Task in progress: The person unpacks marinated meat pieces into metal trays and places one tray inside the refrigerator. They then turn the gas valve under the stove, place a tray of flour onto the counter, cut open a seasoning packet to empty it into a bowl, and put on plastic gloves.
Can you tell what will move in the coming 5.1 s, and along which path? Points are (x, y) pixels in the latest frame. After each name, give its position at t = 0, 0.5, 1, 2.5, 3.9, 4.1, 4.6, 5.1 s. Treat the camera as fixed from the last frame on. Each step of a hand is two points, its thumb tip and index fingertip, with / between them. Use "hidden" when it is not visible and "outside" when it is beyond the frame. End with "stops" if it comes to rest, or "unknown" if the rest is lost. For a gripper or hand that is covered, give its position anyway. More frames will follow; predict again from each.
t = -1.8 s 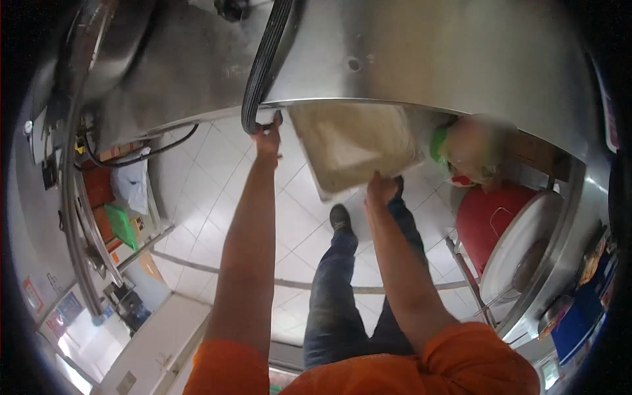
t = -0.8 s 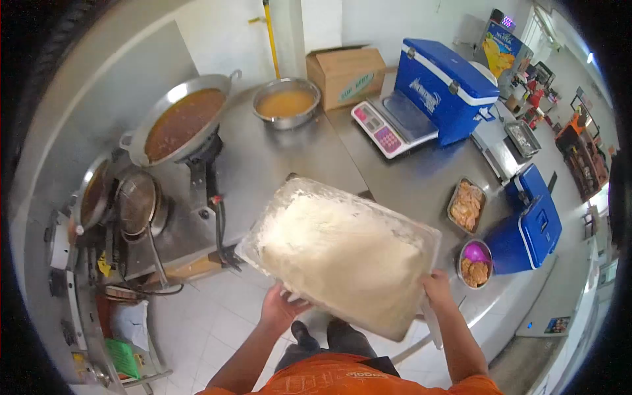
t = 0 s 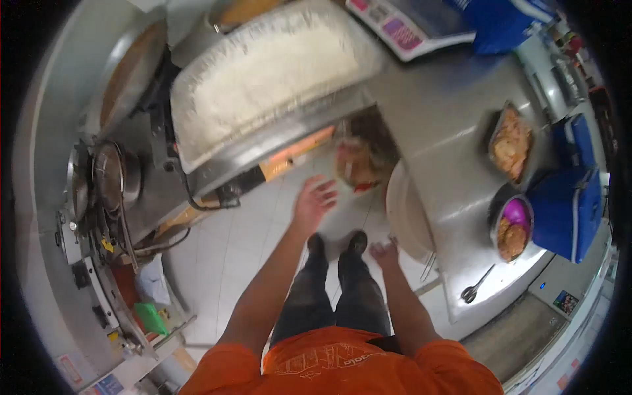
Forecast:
clear bag of white flour mix: hidden hidden hidden hidden (375, 300) (381, 309) (501, 269) (496, 232)
left hand: (311, 182)/(321, 175) (397, 220)/(391, 213) (382, 223)/(383, 218) (404, 246)/(410, 229) (402, 241)/(380, 220) (397, 259)/(400, 286) (499, 263)/(510, 228) (497, 215)/(500, 209)
right hand: (388, 238)/(384, 237) (397, 249)/(396, 242) (415, 253)/(414, 262) (398, 235)/(403, 230) (374, 314)/(370, 313) (372, 337)/(372, 328) (510, 303)/(534, 289) (504, 250)/(510, 243)

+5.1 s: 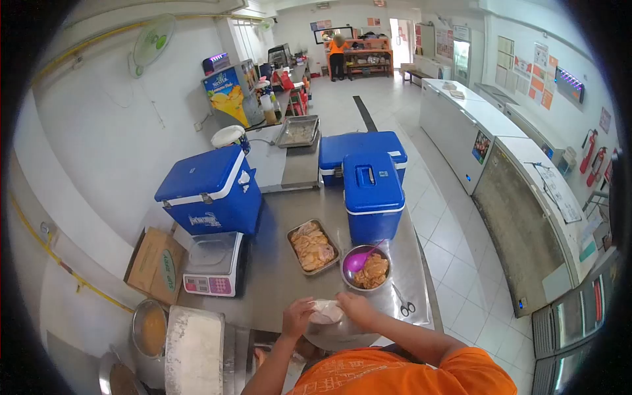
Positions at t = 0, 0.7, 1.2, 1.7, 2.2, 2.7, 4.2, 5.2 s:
clear bag of white flour mix: (325, 312) (328, 301) (338, 305) (332, 294) (328, 294) (328, 291) (330, 290) (259, 341)
black-handled scissors: (404, 303) (400, 296) (404, 300) (378, 294) (359, 286) (343, 280) (356, 285) (394, 300)
left hand: (314, 310)/(312, 306) (314, 288)/(314, 287) (338, 299)/(337, 298) (345, 282)/(345, 280) (344, 282)/(344, 281) (348, 272)/(349, 269) (302, 287)/(318, 276) (259, 351)/(255, 344)
right hand: (340, 307)/(339, 301) (402, 298)/(404, 293) (407, 308)/(411, 300) (386, 310)/(385, 293) (366, 294)/(360, 287) (346, 289)/(359, 283) (353, 287)/(354, 281) (283, 349)/(270, 323)

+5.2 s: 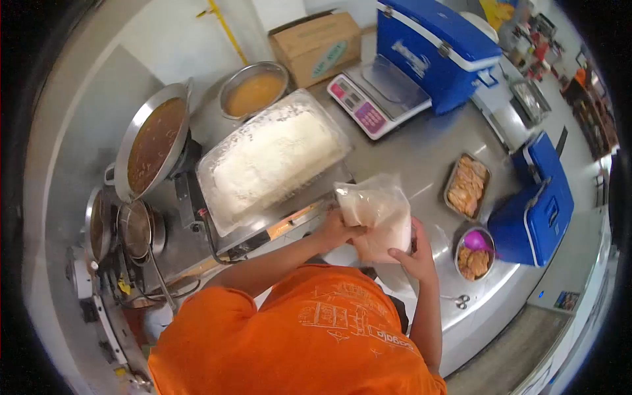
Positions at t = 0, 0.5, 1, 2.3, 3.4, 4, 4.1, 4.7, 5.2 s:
clear bag of white flour mix: (377, 219) (275, 173) (270, 157) (274, 161) (229, 138) (248, 128) (267, 130) (446, 251) (466, 263)
left hand: (369, 230)/(368, 214) (266, 163)/(268, 161) (261, 153)/(265, 161) (253, 163)/(248, 152) (210, 141)/(216, 133) (220, 135)/(218, 123) (236, 133)/(234, 121) (451, 229)/(452, 224) (487, 256)/(488, 250)
right hand: (390, 252)/(406, 217) (283, 152)/(289, 149) (266, 140)/(277, 138) (282, 140)/(287, 148) (248, 136)/(247, 133) (269, 144)/(281, 123) (283, 159)/(297, 132) (448, 266)/(448, 251) (465, 270)/(459, 254)

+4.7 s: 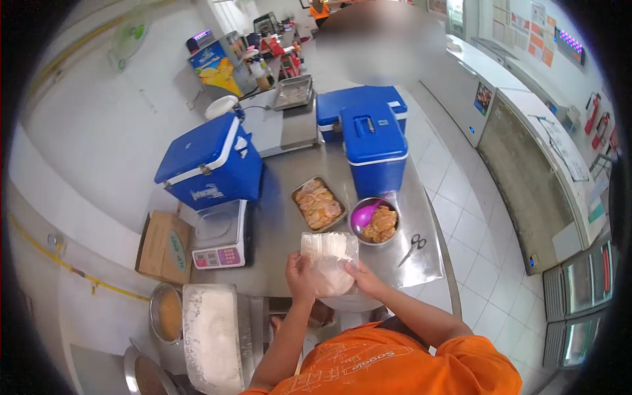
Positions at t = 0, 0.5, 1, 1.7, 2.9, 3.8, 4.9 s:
clear bag of white flour mix: (329, 264) (357, 244) (355, 239) (356, 232) (351, 232) (337, 238) (247, 234)
left hand: (306, 256)/(304, 252) (359, 221)/(356, 218) (365, 205)/(362, 203) (364, 198)/(362, 197) (360, 196)/(358, 196) (320, 233)/(317, 230) (229, 242)/(233, 241)
right hand: (347, 264)/(339, 257) (372, 242)/(356, 243) (368, 235)/(348, 234) (366, 232)/(341, 234) (364, 230)/(339, 235) (356, 246)/(360, 232) (387, 288)/(390, 287)

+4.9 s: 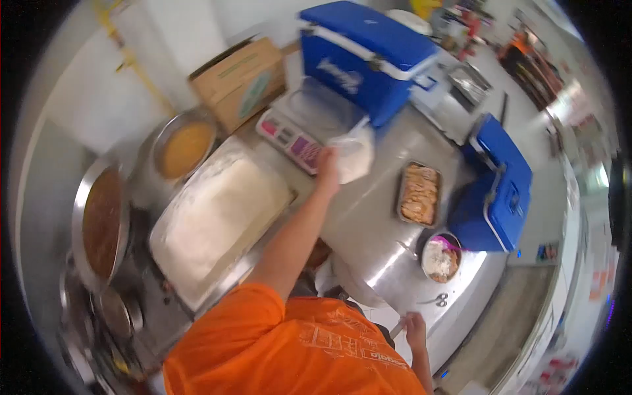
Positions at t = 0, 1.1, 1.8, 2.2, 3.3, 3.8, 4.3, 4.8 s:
clear bag of white flour mix: (351, 155) (339, 147) stops
clear plastic glove: hidden (417, 365) (389, 256) (387, 222) (360, 258) (377, 225) (375, 239) (386, 242)
left hand: (333, 149)/(336, 151) (374, 242)/(371, 237) (369, 231)/(366, 232) (369, 206)/(365, 204) (353, 251)/(364, 242) (367, 211)/(361, 204) (369, 224)/(364, 218) (376, 228)/(374, 229)
right hand: (407, 319)/(407, 318) (432, 369)/(426, 360) (426, 258)/(427, 258) (415, 266)/(420, 262) (340, 376)/(343, 369) (339, 382)/(341, 377) (341, 379)/(342, 375) (344, 377)/(345, 374)

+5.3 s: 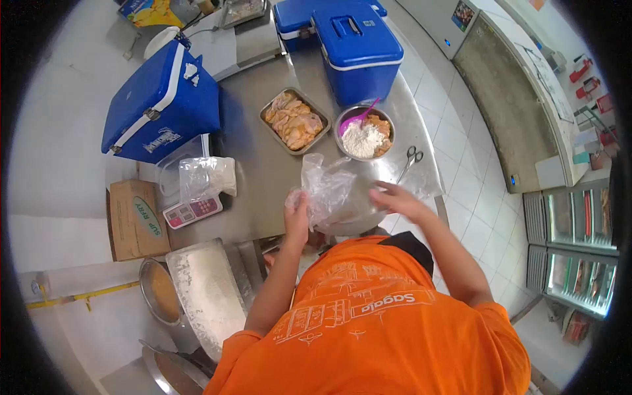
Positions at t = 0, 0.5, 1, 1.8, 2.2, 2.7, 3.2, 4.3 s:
clear plastic glove: (324, 191) (315, 201) (314, 229) (329, 190) (334, 191) (331, 177) (333, 171) (337, 226)
left hand: (303, 194)/(303, 190) (269, 222)/(262, 218) (305, 211)/(306, 213) (337, 202)/(330, 199) (346, 204)/(344, 202) (349, 208)/(347, 207) (363, 216)/(356, 216) (327, 206)/(332, 202)
right hand: (377, 190)/(377, 192) (347, 177)/(342, 178) (315, 218)/(324, 214) (334, 175)/(325, 174) (343, 166)/(324, 176) (334, 157)/(318, 157) (326, 146)/(304, 140) (366, 166)/(290, 223)

